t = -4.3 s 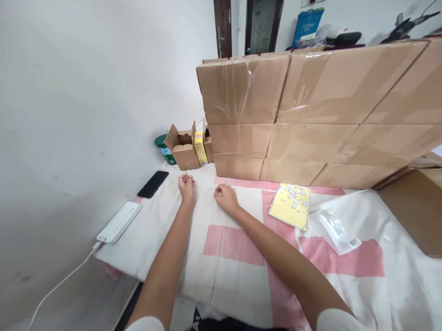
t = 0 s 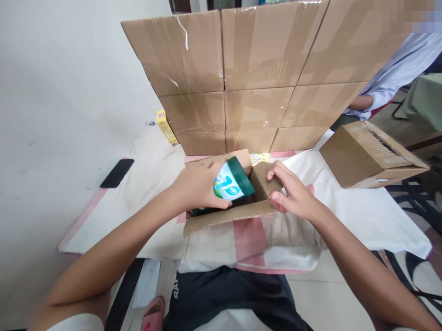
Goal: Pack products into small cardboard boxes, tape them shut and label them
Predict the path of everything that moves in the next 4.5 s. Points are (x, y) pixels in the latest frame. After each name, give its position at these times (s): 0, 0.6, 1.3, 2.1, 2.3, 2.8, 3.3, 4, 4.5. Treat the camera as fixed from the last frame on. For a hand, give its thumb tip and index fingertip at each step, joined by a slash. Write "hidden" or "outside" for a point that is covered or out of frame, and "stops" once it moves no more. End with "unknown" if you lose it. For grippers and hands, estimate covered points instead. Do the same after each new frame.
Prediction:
green canister: (224, 187) (234, 194) (223, 195) hidden hidden hidden hidden hidden hidden
small cardboard box: (231, 200) (227, 195) (225, 193) (217, 190) stops
left hand: (227, 202)/(229, 161) (225, 205)/(231, 183) (203, 194)/(195, 204) (167, 183)/(181, 162) (200, 198)/(208, 186) (223, 207)/(227, 188) stops
right hand: (270, 193)/(270, 183) (261, 190)/(263, 183) (270, 181)/(268, 182) (251, 191)/(262, 170) (249, 189)/(256, 169) (297, 179)/(294, 177) (247, 177)/(242, 179) (241, 172)/(241, 176) (240, 177)/(248, 183)

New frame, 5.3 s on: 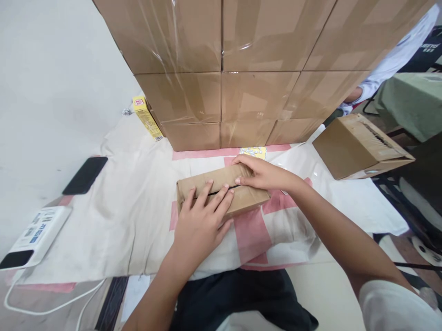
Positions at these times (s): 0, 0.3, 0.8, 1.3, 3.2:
right hand: (237, 181)/(234, 171) (236, 173)/(235, 171) (239, 183)/(232, 164) (264, 179)/(260, 159) (259, 184)/(262, 187)

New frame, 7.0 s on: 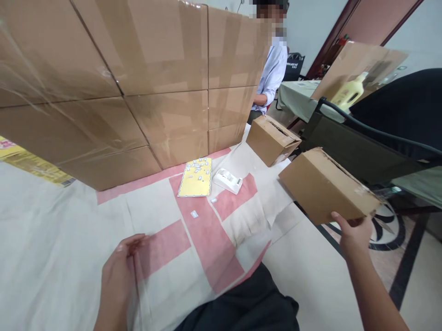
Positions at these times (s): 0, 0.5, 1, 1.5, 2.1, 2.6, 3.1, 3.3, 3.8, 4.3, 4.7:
small cardboard box: (328, 187) (292, 158) (278, 147) (264, 135) stops
yellow snack carton: (35, 164) (35, 164) (35, 164) (35, 164) (12, 157) outside outside outside outside hidden (110, 273)
small cardboard box with torn flap surface: hidden hidden (30, 152) (30, 152) (25, 134) outside outside (17, 251) (163, 249) hidden (139, 275)
left hand: (124, 240)/(140, 239) (125, 241)/(142, 238) (127, 242)/(145, 238) outside/(12, 245) (20, 173)/(12, 171) outside outside (84, 314)/outside unknown
right hand: (329, 210)/(344, 203) (290, 178)/(310, 170) unknown

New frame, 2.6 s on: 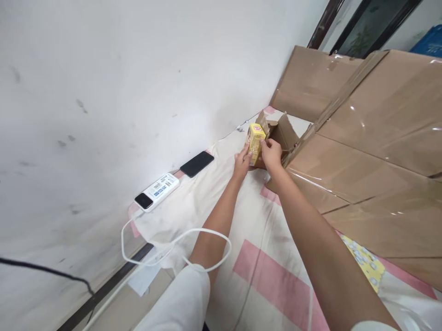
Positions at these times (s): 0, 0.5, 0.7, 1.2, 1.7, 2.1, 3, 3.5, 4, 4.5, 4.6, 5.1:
yellow snack carton: (255, 143) (257, 199) (296, 314) hidden hidden outside outside outside outside stops
small cardboard box with torn flap surface: (276, 141) (308, 188) (331, 264) outside hidden outside outside outside outside outside outside outside
left hand: (251, 151)/(249, 144) (254, 220)/(241, 185) outside/(255, 246) unknown
right hand: (259, 139)/(259, 145) (291, 211)/(280, 219) outside outside unknown

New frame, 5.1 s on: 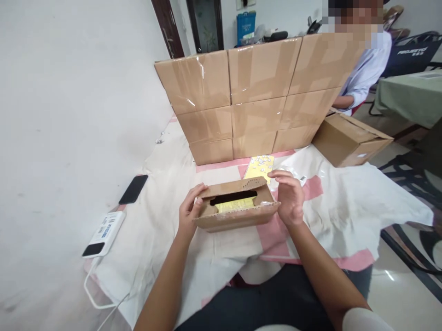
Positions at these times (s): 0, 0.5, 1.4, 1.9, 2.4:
left hand: (199, 198)/(202, 184) (243, 215)/(237, 195) (247, 217)/(243, 197) stops
right hand: (295, 207)/(273, 180) (267, 192)/(265, 176) (291, 172)/(300, 174) (297, 174)/(306, 176) (302, 181)/(319, 180)

